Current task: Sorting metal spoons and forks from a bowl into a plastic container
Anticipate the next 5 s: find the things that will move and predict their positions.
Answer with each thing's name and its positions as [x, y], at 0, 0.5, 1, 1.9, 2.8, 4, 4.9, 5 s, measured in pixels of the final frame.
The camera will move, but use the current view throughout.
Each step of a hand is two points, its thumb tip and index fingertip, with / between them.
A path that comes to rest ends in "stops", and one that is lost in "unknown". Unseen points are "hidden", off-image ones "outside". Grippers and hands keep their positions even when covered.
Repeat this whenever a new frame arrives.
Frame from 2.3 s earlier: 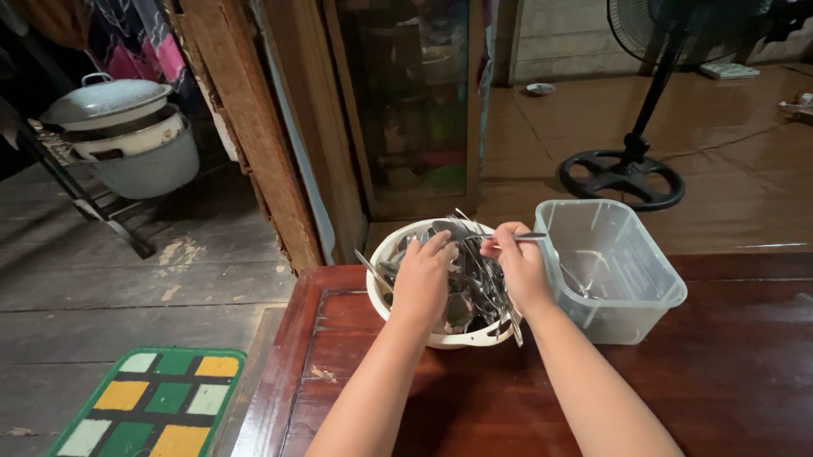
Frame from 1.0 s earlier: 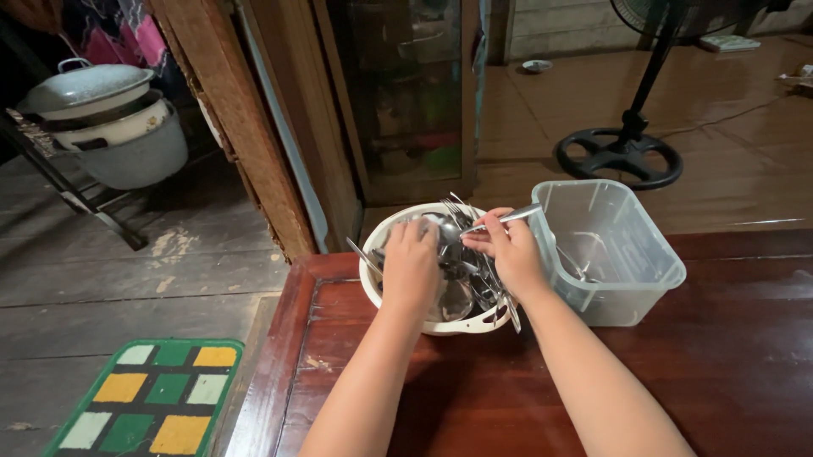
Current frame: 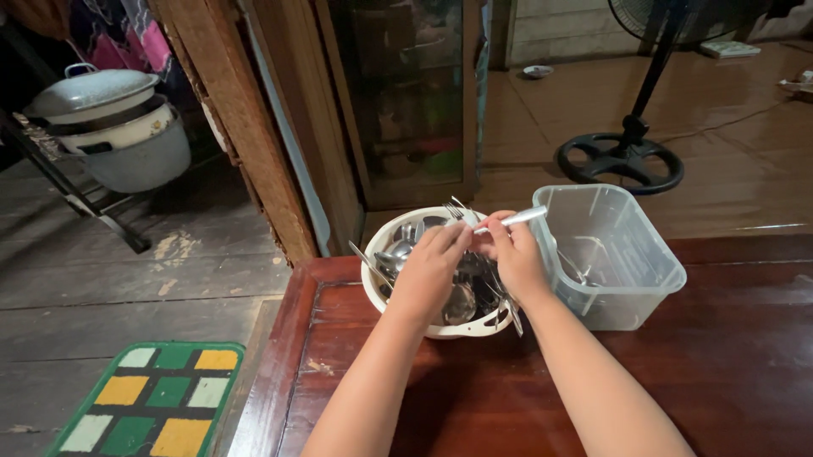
metal spoon: [493, 225] [474, 233] [480, 222] [483, 224] [473, 201] [446, 205] [452, 229] [450, 233]
white tissue: [465, 226] [439, 232] [403, 226] [437, 226] [432, 240] [451, 255] [453, 225] [431, 231]
left hand: [446, 261]/[468, 228] [431, 250]/[442, 228] [399, 229]/[398, 216] [424, 260]/[426, 213] [436, 250]/[425, 246] [446, 249]/[444, 252] [430, 257]/[443, 220] [423, 266]/[422, 222]
right hand: [497, 219]/[486, 222] [509, 214]/[498, 220] [512, 216]/[500, 210] [506, 218]/[498, 217] [499, 217]/[484, 210] [465, 245]/[461, 230] [477, 235]/[471, 228] [479, 234]/[471, 227]

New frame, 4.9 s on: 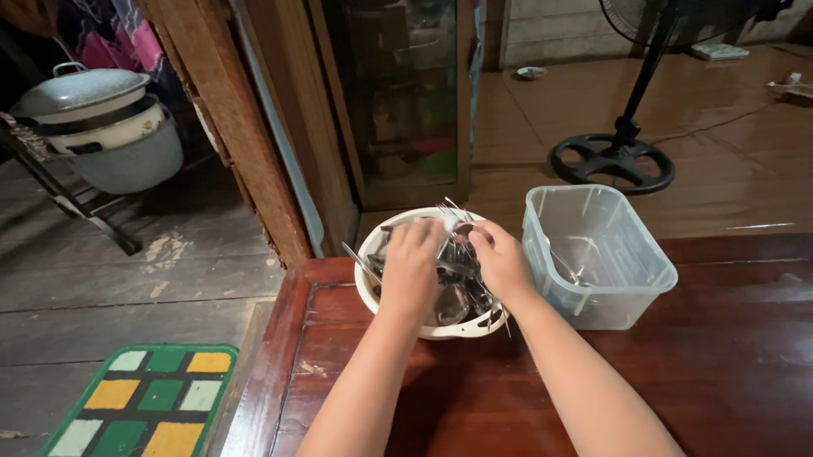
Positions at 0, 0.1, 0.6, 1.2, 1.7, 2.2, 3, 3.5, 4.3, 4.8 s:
metal spoon: [447, 228] [445, 232] [445, 229] [450, 231] [458, 230] [454, 233] [459, 235] [456, 237] [481, 218] [476, 219]
white tissue: [448, 225] [426, 231] [419, 228] [422, 232] [428, 230] [422, 227] [418, 233] [416, 236] [455, 245] [464, 252]
left hand: [425, 256]/[439, 220] [418, 265]/[417, 222] [410, 255]/[408, 215] [411, 259]/[413, 226] [412, 249]/[418, 224] [413, 242]/[416, 213] [435, 257]/[455, 232] [408, 242]/[413, 227] [450, 251]/[452, 236] [457, 257]/[458, 245]
right hand: [472, 234]/[467, 227] [474, 233]/[466, 226] [478, 231]/[471, 224] [486, 242]/[472, 226] [481, 237]/[476, 224] [477, 234]/[475, 222] [478, 241]/[489, 229] [489, 235]/[500, 222] [480, 228]/[491, 206] [479, 231]/[482, 203]

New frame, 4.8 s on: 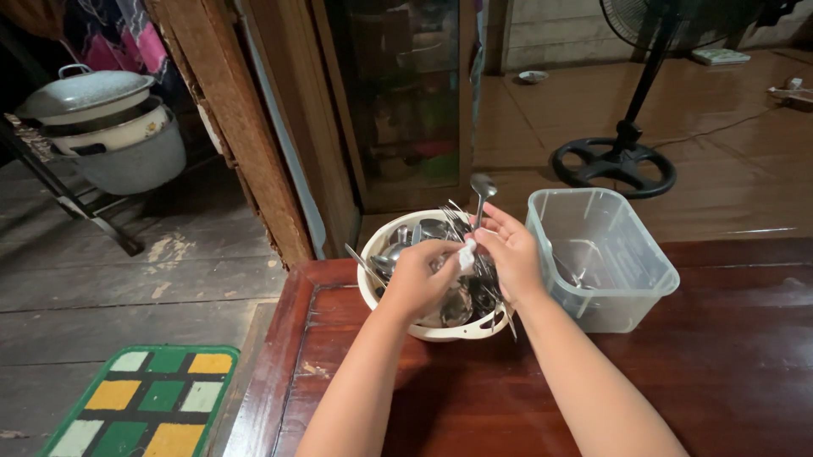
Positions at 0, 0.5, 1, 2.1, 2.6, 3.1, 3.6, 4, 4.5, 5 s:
metal spoon: [478, 221] [455, 242] [466, 234] [486, 231] [487, 230] [484, 231] [484, 231] [481, 229] [490, 222] [595, 203]
white tissue: [466, 254] [410, 210] [451, 222] [448, 231] [410, 225] [450, 231] [446, 222] [439, 223] [437, 237] [426, 239]
left hand: [459, 259]/[460, 247] [409, 236]/[403, 204] [433, 260]/[451, 222] [435, 257]/[452, 231] [415, 256]/[413, 220] [428, 260]/[442, 223] [424, 256]/[440, 216] [422, 251]/[430, 209] [425, 236]/[424, 216] [415, 235]/[414, 218]
right hand: [480, 233]/[483, 205] [485, 245]/[465, 230] [477, 241]/[472, 231] [469, 233]/[466, 224] [479, 228]/[474, 229] [474, 231]/[469, 232] [493, 223]/[472, 224] [488, 226]/[467, 222] [486, 221]/[473, 212] [587, 197]/[594, 199]

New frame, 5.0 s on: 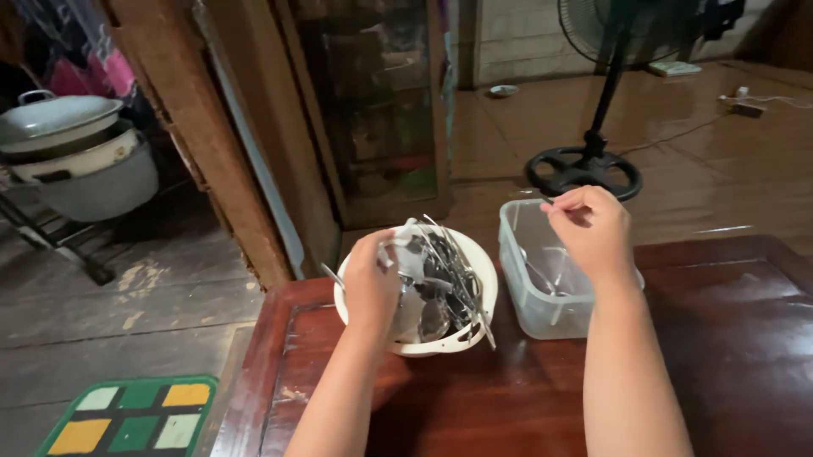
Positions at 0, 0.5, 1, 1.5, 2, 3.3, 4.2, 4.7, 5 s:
metal spoon: [559, 211] [544, 267] [541, 269] stops
metal spoon: [412, 279] [412, 279] [412, 279] [418, 277] [432, 261] [453, 247] [468, 247] [463, 251] [462, 251]
white tissue: [403, 254] [406, 246] [398, 249] [379, 242] [406, 243] [437, 248] [451, 257] [429, 263] [450, 258]
left hand: [392, 250]/[389, 234] [393, 248]/[393, 237] [393, 250]/[391, 234] [376, 243]/[368, 230] [404, 268]/[404, 235] [427, 263]/[442, 251] [431, 269]/[440, 259] [406, 276]/[420, 268] [437, 265]/[440, 256]
right hand: [553, 206]/[559, 207] [532, 253]/[545, 257] [538, 254]/[535, 257] [439, 282]/[438, 270] [472, 236]/[470, 234] [464, 236]/[453, 242] [478, 232]/[460, 231] [479, 235]/[462, 236] [470, 236]/[454, 238]

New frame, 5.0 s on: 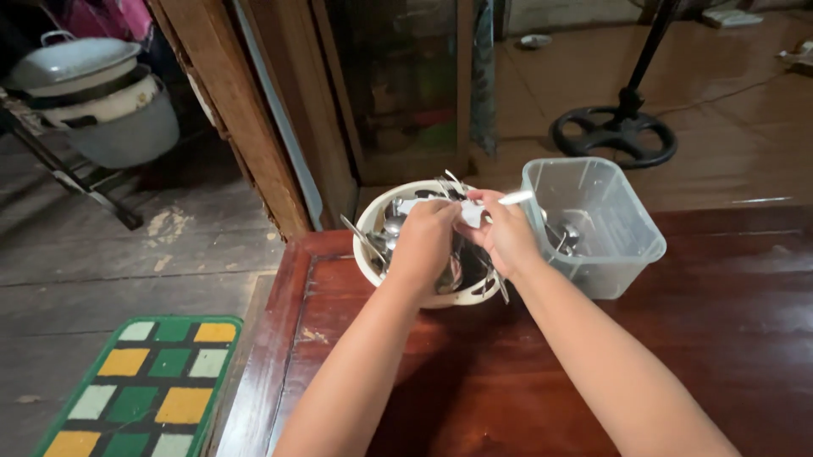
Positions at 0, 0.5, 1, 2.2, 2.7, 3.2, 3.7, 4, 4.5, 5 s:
metal spoon: [480, 207] [489, 201] [470, 194] [435, 203] [442, 199] [441, 204] [437, 206] [431, 209] [464, 200] [471, 202]
white tissue: [467, 213] [459, 218] [438, 200] [412, 195] [424, 190] [414, 191] [394, 189] [408, 208] [440, 207] [444, 204]
left hand: [454, 219]/[457, 210] [438, 230]/[452, 211] [439, 216]/[443, 211] [404, 221]/[414, 187] [409, 216]/[414, 184] [412, 240]/[416, 191] [387, 217]/[390, 186] [394, 222]/[403, 203] [437, 222]/[431, 219] [430, 222]/[437, 197]
right hand: [488, 192]/[471, 194] [507, 182]/[488, 186] [464, 201]/[448, 204] [463, 213]/[460, 221] [462, 218]/[457, 205] [465, 217]/[459, 207] [467, 219]/[468, 216] [474, 220]/[481, 218] [456, 223]/[454, 184] [469, 204]/[466, 194]

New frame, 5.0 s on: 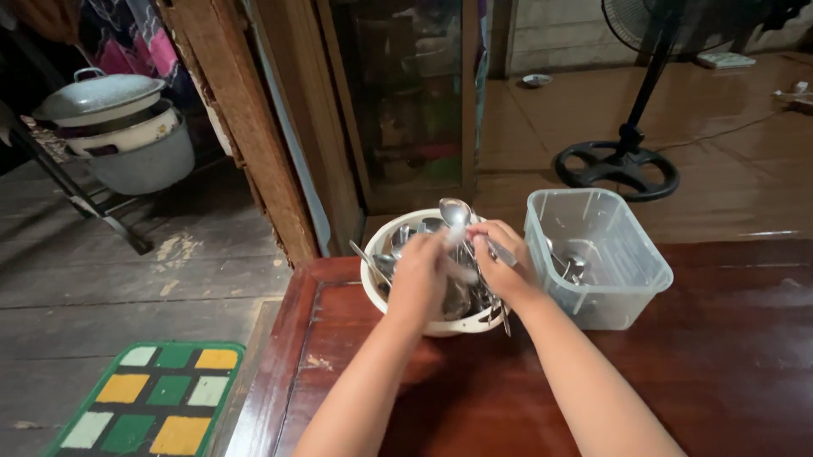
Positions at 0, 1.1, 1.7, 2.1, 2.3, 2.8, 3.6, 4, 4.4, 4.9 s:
white tissue: [453, 239] [459, 229] [447, 234] [447, 238] [446, 241] [445, 243] [448, 237] [442, 235] [436, 234] [438, 229]
left hand: [441, 255]/[447, 232] [439, 259]/[458, 234] [427, 265]/[444, 235] [431, 277]/[445, 240] [430, 278]/[444, 243] [431, 276]/[444, 242] [431, 269]/[449, 237] [436, 275]/[447, 242] [427, 263]/[438, 236] [421, 258]/[436, 229]
right hand: [478, 238]/[475, 229] [488, 240]/[469, 237] [487, 241]/[467, 245] [489, 244]/[466, 246] [488, 245]/[465, 248] [489, 243]/[466, 246] [493, 241]/[469, 244] [493, 242]/[469, 245] [475, 229]/[455, 234] [475, 230]/[456, 235]

